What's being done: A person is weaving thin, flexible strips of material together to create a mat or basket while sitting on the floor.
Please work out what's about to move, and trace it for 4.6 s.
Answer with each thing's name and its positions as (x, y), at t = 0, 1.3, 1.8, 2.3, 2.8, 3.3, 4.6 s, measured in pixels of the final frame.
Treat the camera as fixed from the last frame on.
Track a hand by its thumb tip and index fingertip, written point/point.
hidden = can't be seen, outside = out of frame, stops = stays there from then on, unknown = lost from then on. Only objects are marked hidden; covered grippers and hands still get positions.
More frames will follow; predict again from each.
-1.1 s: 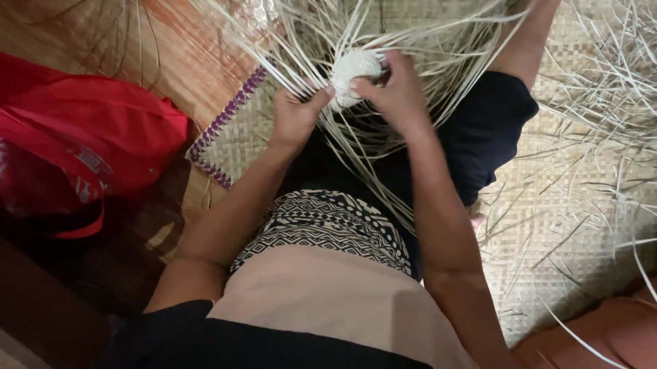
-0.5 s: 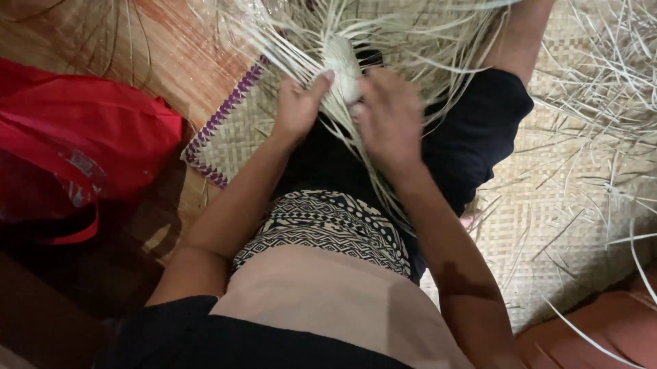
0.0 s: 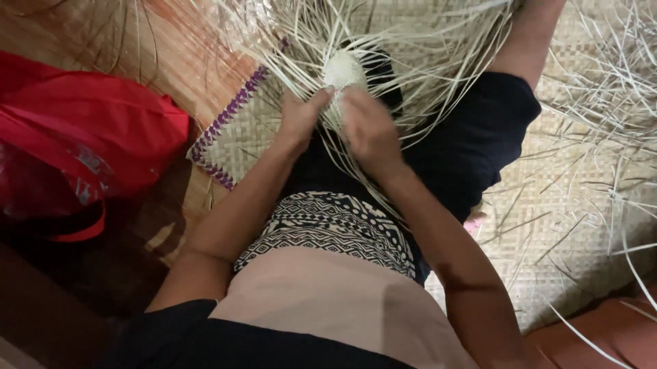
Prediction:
small woven straw basket with long loose strips: (344, 78) (348, 89) (354, 91) (352, 83) (344, 85) (344, 85) (346, 95)
left hand: (333, 89)/(328, 84) (336, 100)/(340, 87) (344, 105)/(334, 87) (351, 96)/(330, 86) (334, 101)/(330, 99) stops
right hand: (342, 114)/(343, 92) (351, 40)/(354, 47) (352, 20)/(345, 29) (337, 24)/(347, 35) (304, 15)/(315, 19) (307, 10)/(318, 13) (330, 54)/(340, 62)

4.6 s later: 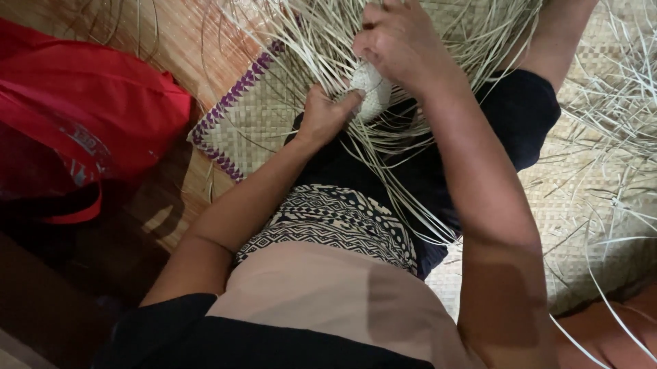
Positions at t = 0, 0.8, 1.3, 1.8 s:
left hand: (356, 96)/(356, 95) (355, 96)/(356, 95) (346, 76)/(349, 87) (351, 101)/(351, 77)
right hand: (359, 45)/(369, 54) (336, 23)/(330, 9) (387, 56)/(397, 44) (414, 63)/(402, 65)

